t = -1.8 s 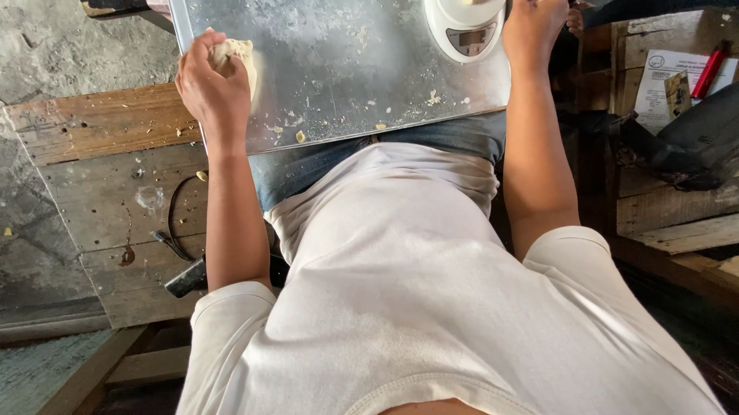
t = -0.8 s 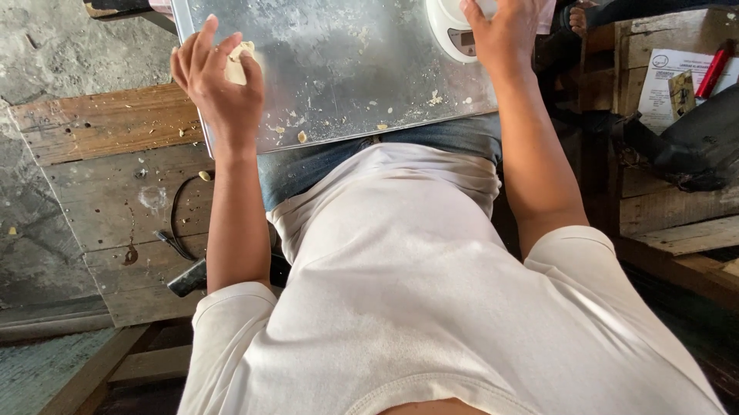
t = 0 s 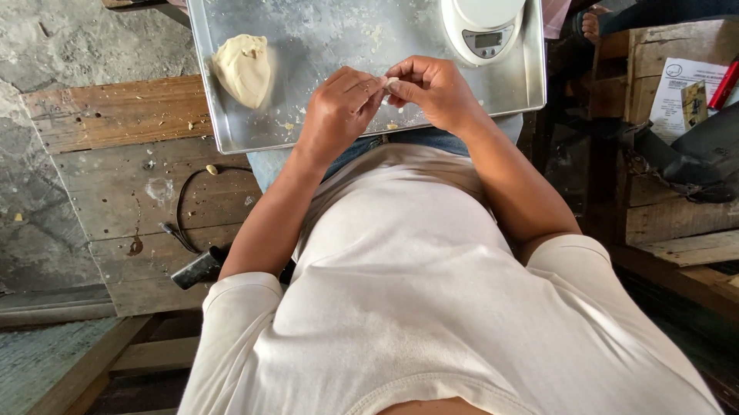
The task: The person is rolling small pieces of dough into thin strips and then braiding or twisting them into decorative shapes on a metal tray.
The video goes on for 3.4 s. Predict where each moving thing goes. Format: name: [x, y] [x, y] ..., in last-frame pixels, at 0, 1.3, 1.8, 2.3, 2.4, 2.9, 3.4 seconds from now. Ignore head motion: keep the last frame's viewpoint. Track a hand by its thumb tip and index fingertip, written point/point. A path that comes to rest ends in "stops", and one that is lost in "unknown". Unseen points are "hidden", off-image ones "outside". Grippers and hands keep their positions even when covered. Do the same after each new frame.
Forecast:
small piece of pale dough: [389, 84] hidden hidden hidden outside [379, 72] [378, 77]
left hand: [382, 89]/[386, 80] [240, 61]/[248, 47] [236, 62]/[248, 43] [233, 58]/[244, 43] [231, 58]/[239, 42] [381, 90]/[376, 65] [376, 84]/[378, 67]

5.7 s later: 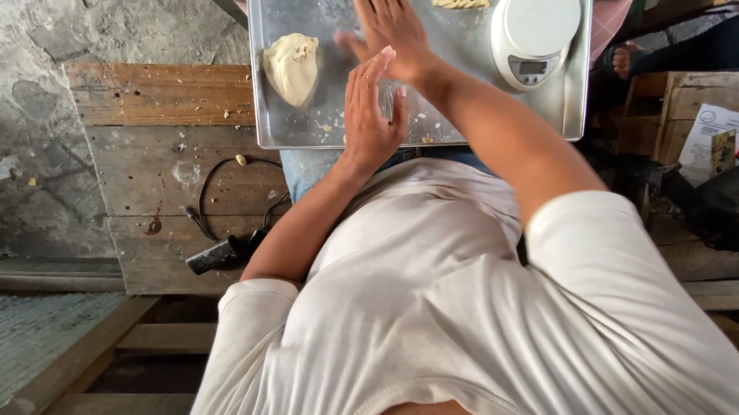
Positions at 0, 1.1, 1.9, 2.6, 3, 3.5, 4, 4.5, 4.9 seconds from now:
small piece of pale dough: hidden hidden hidden hidden [402, 49] [405, 57] [404, 65] [406, 62] [410, 74]
left hand: [398, 85]/[390, 55] [402, 86]/[395, 55] [388, 70]/[380, 30] [399, 85]/[394, 45] [397, 94]/[395, 53] [392, 104]/[390, 67] [404, 105]/[397, 66] [404, 97]/[394, 58] [405, 109]/[395, 71]

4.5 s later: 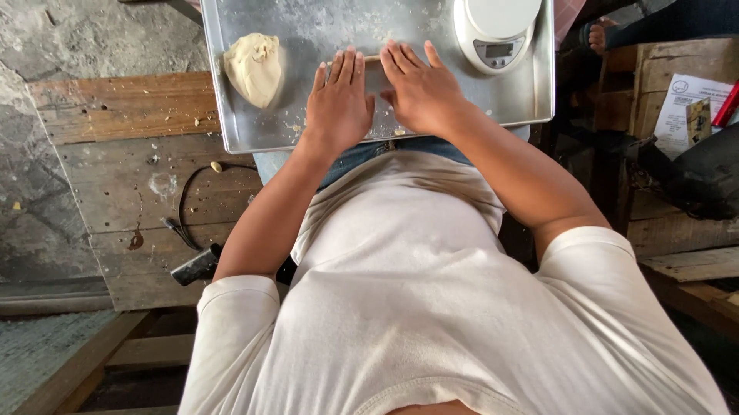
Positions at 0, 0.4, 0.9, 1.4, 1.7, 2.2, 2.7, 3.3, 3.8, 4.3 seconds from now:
small piece of pale dough: [372, 58] [376, 69] [375, 67] [374, 65] [374, 63] [376, 71] [377, 78] [379, 74] stops
left hand: [373, 93]/[359, 54] [375, 105]/[361, 68] [375, 94]/[365, 57] [373, 96]/[361, 61] [376, 93]/[359, 57] [371, 100]/[352, 66] [369, 107]/[349, 72] [381, 97]/[372, 62] [377, 98]/[369, 64] [378, 103]/[362, 70]
right hand: [382, 91]/[384, 50] [391, 97]/[390, 59] [382, 91]/[378, 54] [379, 92]/[385, 53] [379, 91]/[389, 51] [385, 99]/[396, 59] [393, 107]/[403, 70] [385, 93]/[384, 60] [386, 96]/[391, 61] [394, 103]/[401, 66]

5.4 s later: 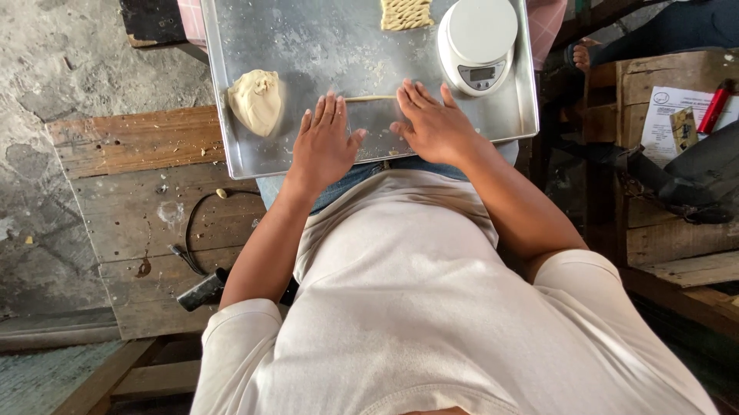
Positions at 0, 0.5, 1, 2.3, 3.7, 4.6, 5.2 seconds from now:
small piece of pale dough: [371, 98] [373, 94] [373, 96] [377, 110] [374, 117] [370, 126] [371, 117]
left hand: [362, 129]/[341, 99] [330, 113]/[327, 97] [346, 111]/[347, 113] [370, 106]/[368, 103] [368, 117]/[361, 117] [360, 134]/[356, 126] [356, 118]/[358, 108]
right hand: [392, 122]/[399, 88] [415, 93]/[410, 79] [393, 102]/[398, 103] [398, 114]/[389, 113] [390, 114]/[390, 113] [391, 120]/[387, 118] [396, 116]/[391, 111]

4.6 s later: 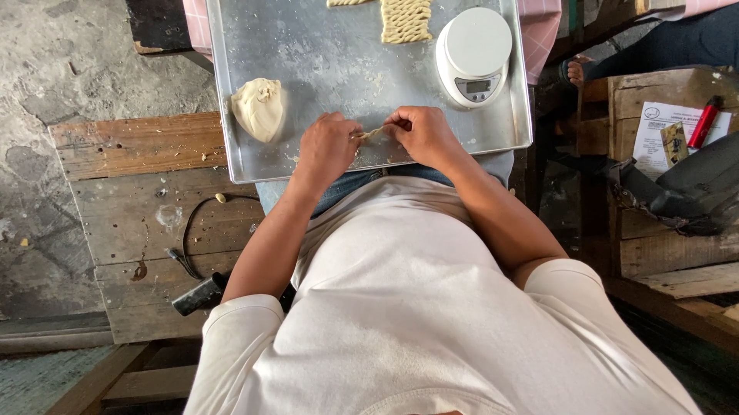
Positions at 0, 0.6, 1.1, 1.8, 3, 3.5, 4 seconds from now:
left hand: [359, 141]/[355, 134] [356, 126]/[357, 117] [350, 132]/[353, 124] [352, 131]/[358, 134] unknown
right hand: [389, 128]/[386, 127] [395, 125]/[389, 120] [388, 129]/[388, 122] [391, 120]/[412, 139] unknown

